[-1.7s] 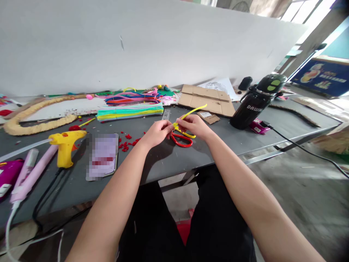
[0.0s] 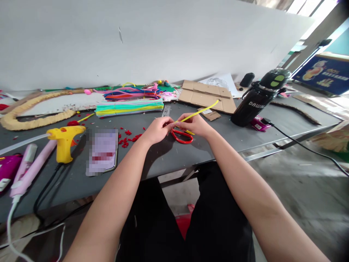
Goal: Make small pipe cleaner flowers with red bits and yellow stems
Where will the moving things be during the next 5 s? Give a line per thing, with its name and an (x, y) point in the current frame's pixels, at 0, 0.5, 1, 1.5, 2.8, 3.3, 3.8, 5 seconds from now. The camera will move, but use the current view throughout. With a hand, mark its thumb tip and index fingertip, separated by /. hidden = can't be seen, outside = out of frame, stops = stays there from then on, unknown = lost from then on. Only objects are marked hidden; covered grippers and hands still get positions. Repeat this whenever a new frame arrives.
yellow pipe cleaner: (187, 119) (184, 118) (181, 115) (182, 115) (179, 119) (179, 118) (174, 118) (172, 119)
left hand: (179, 124)/(174, 129) (176, 123)/(173, 127) (177, 135)/(174, 138) (176, 129)/(172, 134) (172, 126)/(171, 128) (173, 127)/(171, 130) (170, 118)/(169, 121) (170, 119)/(169, 122)
right hand: (176, 125)/(178, 125) (183, 114)/(186, 120) (173, 122)/(177, 127) (174, 118)/(180, 124) (172, 123)/(175, 123) stops

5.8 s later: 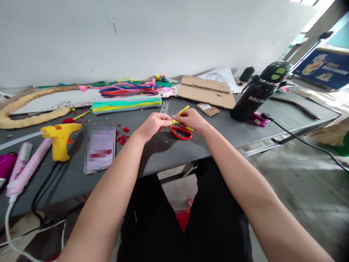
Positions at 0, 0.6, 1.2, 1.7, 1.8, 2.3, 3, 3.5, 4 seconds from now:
yellow pipe cleaner: (175, 120) (168, 116) (165, 112) (173, 127) (173, 127) (169, 116) (174, 129) (171, 117) (172, 116)
left hand: (173, 123)/(171, 127) (166, 117)/(165, 120) (161, 111)/(161, 113) (174, 132)/(172, 135) (173, 132)/(172, 135) (169, 116)/(168, 119) (173, 132)/(169, 135) (171, 118)/(170, 122) (174, 116)/(170, 121)
right hand: (170, 118)/(176, 122) (171, 117)/(173, 120) (168, 120)/(169, 122) (176, 123)/(173, 124) (177, 124)/(174, 125) (174, 123)/(172, 126) (177, 128)/(175, 129) (173, 124)/(176, 128) (174, 126)/(176, 128)

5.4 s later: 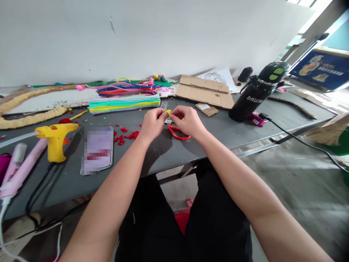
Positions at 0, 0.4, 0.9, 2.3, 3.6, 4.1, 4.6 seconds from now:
yellow pipe cleaner: (168, 113) (169, 110) (169, 111) (174, 117) (171, 126) (173, 126) (171, 115)
left hand: (168, 113)/(167, 119) (170, 113)/(169, 116) (169, 114)/(169, 118) (177, 118)/(174, 116) (173, 112)/(168, 122) (175, 115)/(171, 122) (172, 112)/(170, 113)
right hand: (171, 116)/(172, 119) (172, 112)/(172, 115) (170, 114)/(172, 117) (174, 122)/(176, 124) (170, 118)/(173, 119) (171, 116)/(175, 116) (171, 116)/(174, 112)

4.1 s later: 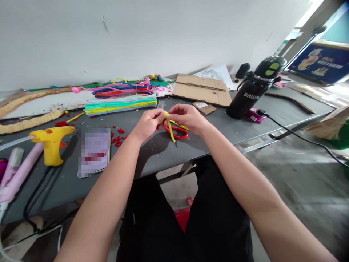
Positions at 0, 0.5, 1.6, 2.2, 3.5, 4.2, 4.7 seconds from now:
yellow pipe cleaner: (169, 125) (166, 115) (165, 115) (170, 116) (167, 115) (170, 116) (166, 115)
left hand: (170, 114)/(167, 121) (167, 112)/(166, 112) (167, 112)/(164, 114) (168, 114)/(164, 113) (168, 115)/(165, 112) (169, 114)/(165, 112) (172, 117)/(168, 115)

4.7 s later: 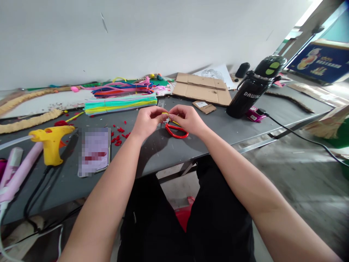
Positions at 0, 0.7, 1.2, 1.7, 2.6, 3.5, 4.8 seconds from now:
yellow pipe cleaner: (167, 114) (170, 117) (169, 116) (169, 115) (170, 120) (169, 122) (165, 113)
left hand: (173, 116)/(169, 114) (172, 116)/(171, 113) (171, 114)/(169, 113) (172, 113)/(169, 113) (172, 114)/(169, 109) (170, 113)/(167, 115) (165, 110)/(162, 107)

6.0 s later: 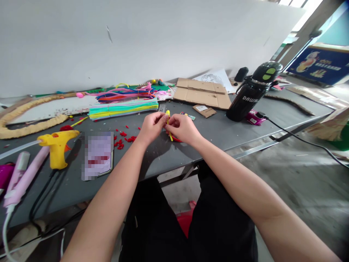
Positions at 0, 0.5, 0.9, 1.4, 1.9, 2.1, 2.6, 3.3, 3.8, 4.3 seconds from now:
left hand: (172, 116)/(171, 121) (165, 110)/(165, 115) (167, 113)/(166, 118) (167, 114)/(167, 119) (165, 112)/(165, 115) (166, 113)/(167, 116) (169, 117)/(168, 120) stops
right hand: (166, 127)/(170, 129) (164, 124)/(171, 127) (166, 118)/(167, 125) (165, 118)/(169, 124) (164, 120)/(168, 125) (167, 120)/(169, 124) stops

